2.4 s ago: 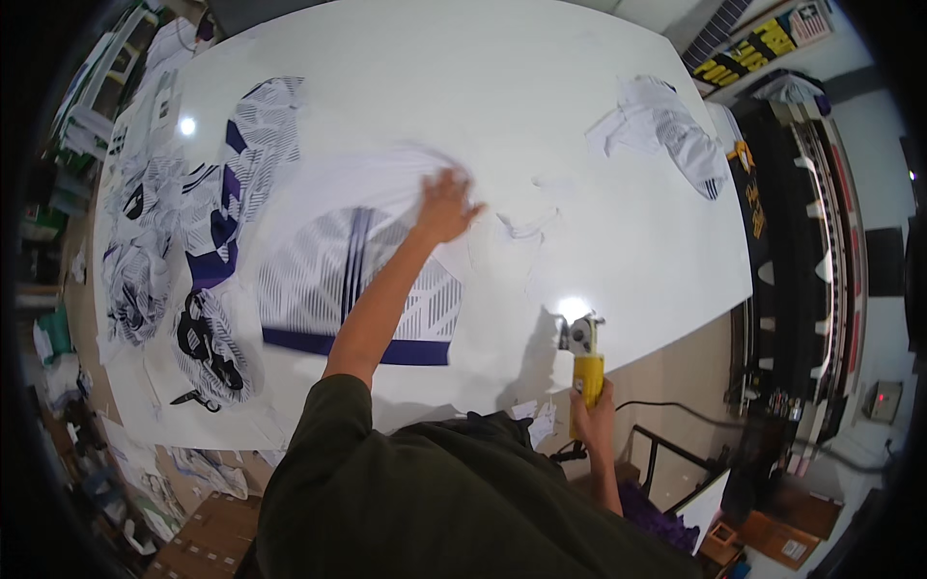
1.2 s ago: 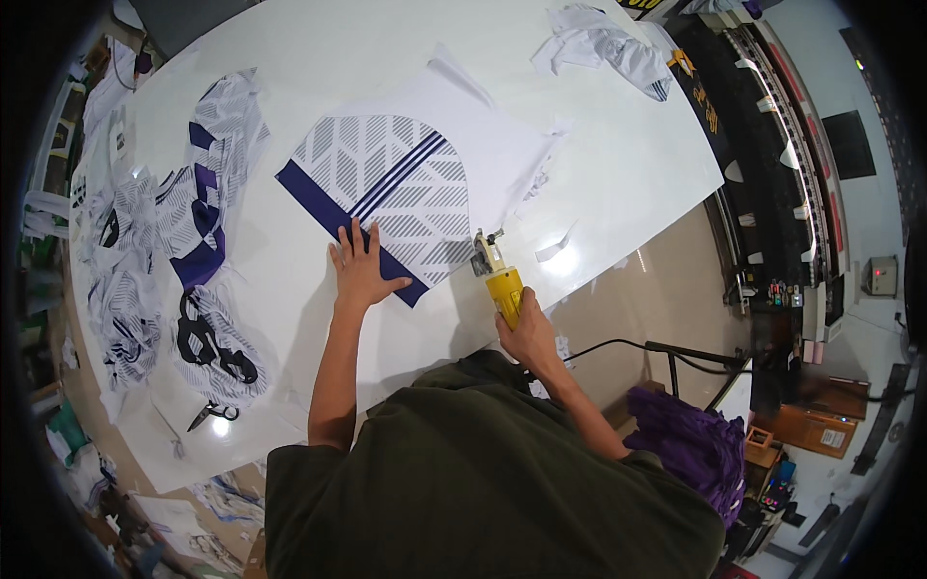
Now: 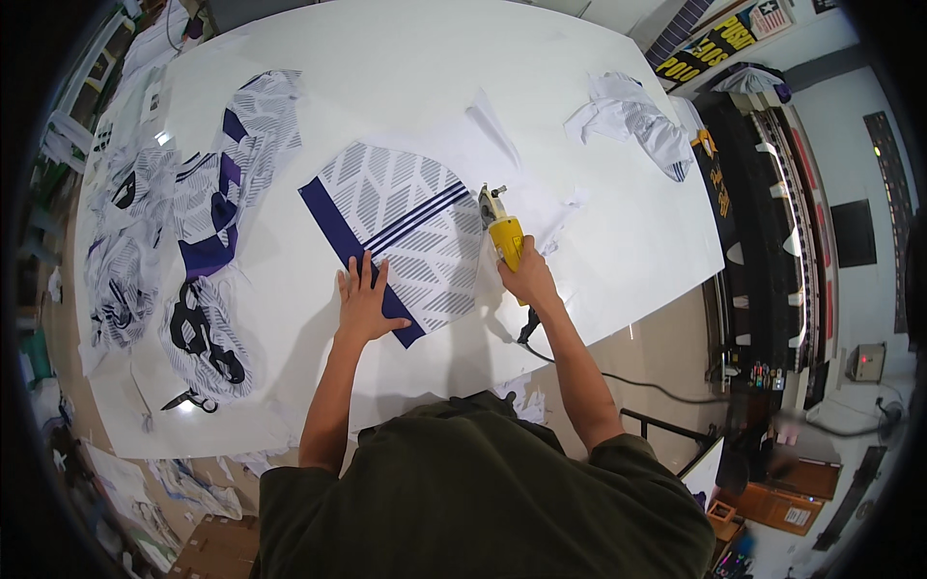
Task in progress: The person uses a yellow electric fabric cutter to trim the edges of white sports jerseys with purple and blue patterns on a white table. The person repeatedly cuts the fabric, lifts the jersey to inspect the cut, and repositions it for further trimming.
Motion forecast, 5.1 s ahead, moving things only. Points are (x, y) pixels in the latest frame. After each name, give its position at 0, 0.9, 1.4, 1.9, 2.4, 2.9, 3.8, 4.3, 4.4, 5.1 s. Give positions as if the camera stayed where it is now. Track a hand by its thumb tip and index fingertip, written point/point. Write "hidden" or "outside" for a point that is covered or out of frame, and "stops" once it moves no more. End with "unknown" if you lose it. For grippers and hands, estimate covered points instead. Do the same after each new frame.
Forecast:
yellow electric fabric cutter: (504, 234) (490, 167) (464, 142) (431, 131) (399, 126) (383, 124) (473, 309) (452, 304) (446, 298) (406, 261)
patterned sleeve piece with purple cuff: hidden (404, 228) (407, 222) (405, 224) (404, 226) (367, 264) (345, 334) stops
right hand: (502, 263)/(523, 250) (496, 200)/(503, 174) (477, 175)/(475, 150) (451, 160)/(446, 139) (424, 153)/(420, 132) (405, 148)/(409, 123) (494, 323)/(502, 293) (473, 314)/(487, 286) (466, 306)/(480, 279) (433, 272)/(451, 248)

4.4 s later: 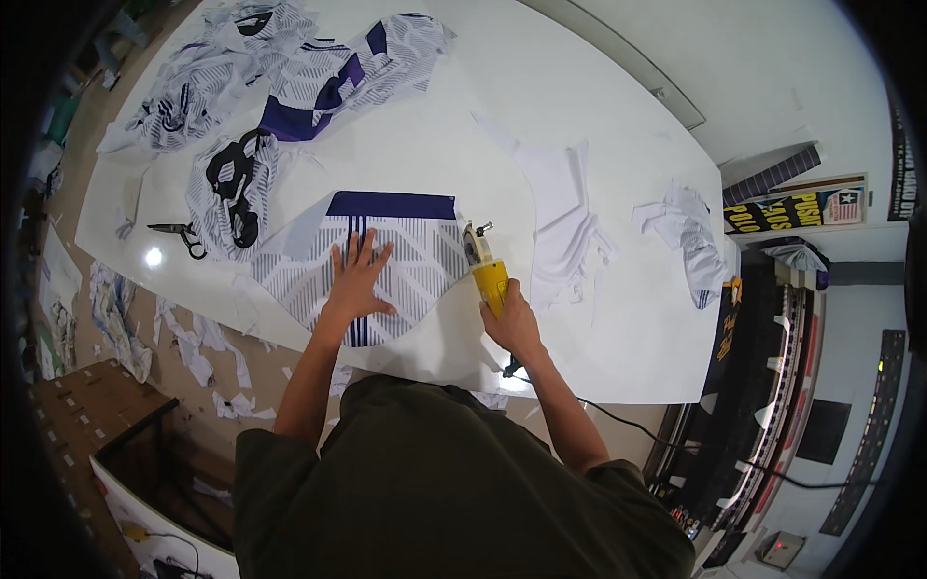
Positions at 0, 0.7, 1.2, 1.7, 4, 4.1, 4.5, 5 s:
yellow electric fabric cutter: (490, 279) (479, 232) (496, 243) (572, 352) (646, 348) stops
patterned sleeve piece with purple cuff: (366, 266) (378, 265) (388, 275) (362, 95) hidden hidden (419, 1) (419, 1)
large jersey panel with purple chevron: hidden hidden hidden hidden (804, 207) (771, 190) (477, 221) (422, 247)
left hand: (389, 316)/(390, 246) (394, 315)/(393, 246) (388, 313)/(392, 274) (395, 54)/(385, 28) (818, 137)/(816, 110) (753, 125)/(742, 98) (378, 147)/(358, 140) (335, 275)/(321, 270)
right hand: (485, 305)/(508, 289) (474, 260)/(500, 249) (485, 264)/(508, 263) (556, 365)/(564, 367) unknown

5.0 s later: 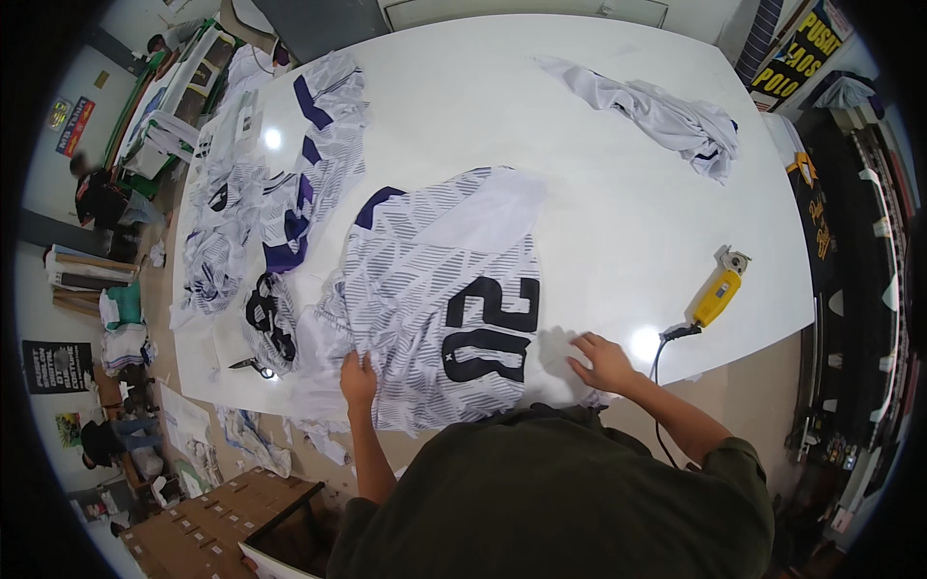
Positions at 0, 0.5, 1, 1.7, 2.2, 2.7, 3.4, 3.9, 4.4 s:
large jersey panel with purple chevron: (435, 297) (461, 249) (499, 239) (579, 269) (518, 189) (399, 29) (409, 212) (460, 192) (476, 169)
left hand: (367, 351)/(357, 351) (417, 318)/(436, 314) (439, 237)/(434, 222) (414, 232)/(392, 210) (234, 170)/(231, 162) (84, 198)/(84, 178) (322, 312)/(308, 295) (418, 325)/(376, 296) (420, 334)/(373, 302)
right hand: (565, 367)/(573, 354) (657, 213)/(665, 200) (533, 255)/(542, 239) unknown

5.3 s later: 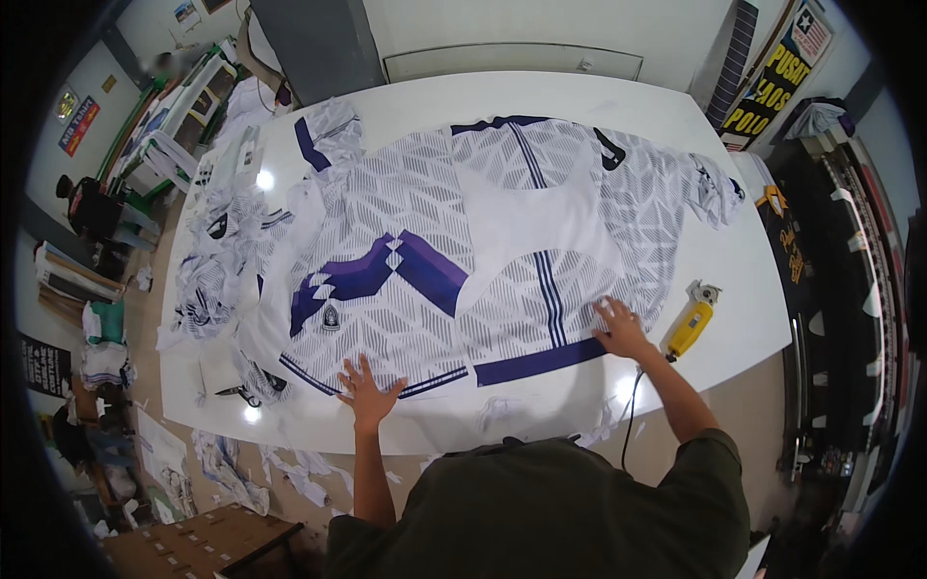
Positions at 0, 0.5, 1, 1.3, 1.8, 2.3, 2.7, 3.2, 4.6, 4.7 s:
yellow electric fabric cutter: (691, 324) (691, 324) (691, 324) (687, 324) (589, 404) (505, 459) (500, 428) (489, 400) (471, 321) (474, 317)
left hand: (406, 384)/(360, 359) (413, 402)/(366, 375) (473, 424)/(456, 397) (472, 422)/(451, 397) (395, 393)/(358, 370) (408, 416)/(379, 365) unknown
right hand: (596, 335)/(595, 305) (510, 422)/(499, 394) (700, 309)/(724, 316) (687, 314)/(683, 325) (587, 428)/(607, 411) (501, 482)/(525, 470) (499, 451)/(521, 440) (492, 425)/(512, 411) (472, 337)/(500, 334) (476, 335)/(503, 331)

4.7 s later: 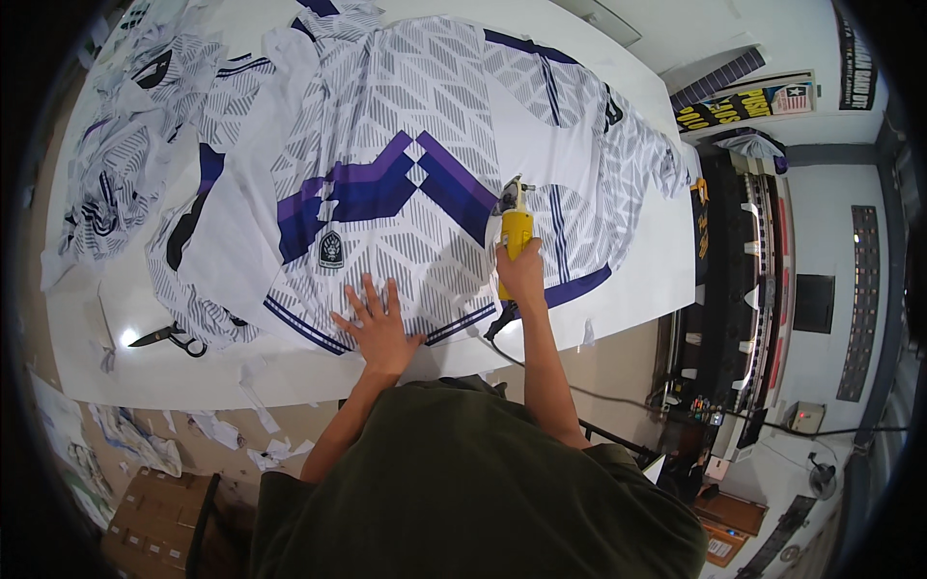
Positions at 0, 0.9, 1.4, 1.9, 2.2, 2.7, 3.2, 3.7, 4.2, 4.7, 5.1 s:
yellow electric fabric cutter: (516, 230) (527, 216) (520, 154) (510, 103) (507, 82) (497, 43) (527, 58) (656, 227) (663, 241) (652, 226) (618, 258)
large jersey panel with purple chevron: (403, 182) (403, 182) (403, 182) (403, 182) (403, 182) (403, 182) (403, 182) (385, 190) (511, 245) (434, 125) (420, 183)
patterned jersey fabric with purple cuffs and black number: hidden hidden hidden hidden hidden hidden (581, 170) (604, 183) stops
right hand: (501, 247)/(526, 248) (515, 236)/(536, 231) (508, 177)/(529, 172) (499, 122)/(520, 117) (495, 99)/(515, 95) (488, 61)/(504, 56) (516, 70)/(532, 71) (653, 233)/(647, 233) (658, 247)/(653, 246) (644, 235)/(639, 232) (606, 279)/(615, 266)

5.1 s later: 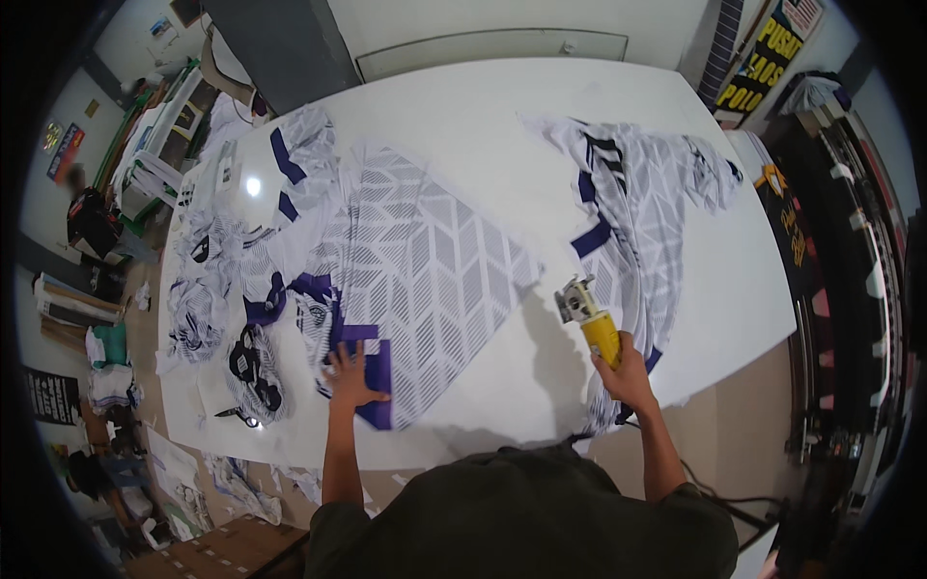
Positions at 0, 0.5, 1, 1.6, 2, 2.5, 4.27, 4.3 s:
yellow electric fabric cutter: (598, 331) (564, 448) (549, 439) (537, 405) (522, 355) (500, 293) (557, 199) (572, 205)
large jersey panel with purple chevron: (413, 297) (408, 330) (413, 330) (413, 330) (413, 330) (413, 330) (399, 326) (407, 325)
left hand: (389, 401)/(356, 345) (415, 428)/(390, 367) unknown
right hand: (598, 358)/(617, 337) (560, 473)/(582, 455) (543, 461)/(565, 450) (534, 429)/(556, 417) (522, 382)/(542, 366) (502, 319)/(521, 304) (555, 205)/(567, 201) (571, 209)/(583, 206)

